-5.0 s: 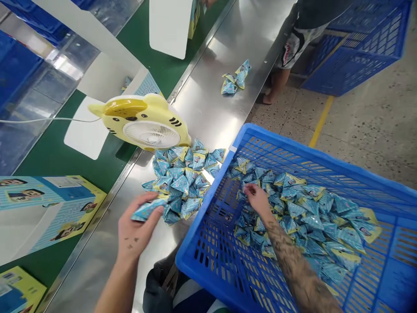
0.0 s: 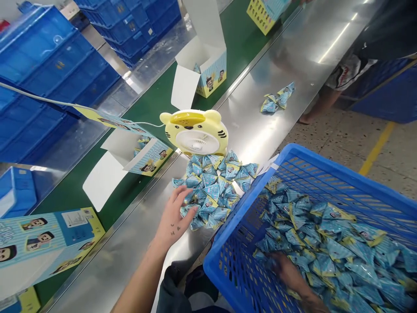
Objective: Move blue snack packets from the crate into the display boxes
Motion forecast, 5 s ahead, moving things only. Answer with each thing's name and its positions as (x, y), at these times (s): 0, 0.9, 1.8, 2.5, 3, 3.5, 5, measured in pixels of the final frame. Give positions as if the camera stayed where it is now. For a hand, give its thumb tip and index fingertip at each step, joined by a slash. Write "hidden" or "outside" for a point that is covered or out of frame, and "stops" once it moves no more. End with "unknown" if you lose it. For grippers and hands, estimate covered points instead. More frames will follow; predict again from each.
left hand: (194, 204)/(193, 190) (211, 202)/(202, 184) (210, 225)/(211, 215) (193, 224)/(195, 216) (180, 222)/(182, 217) (179, 226)/(180, 221) (189, 226)/(191, 222)
right hand: (274, 252)/(270, 247) (257, 250)/(252, 241) (270, 181)/(276, 161) unknown

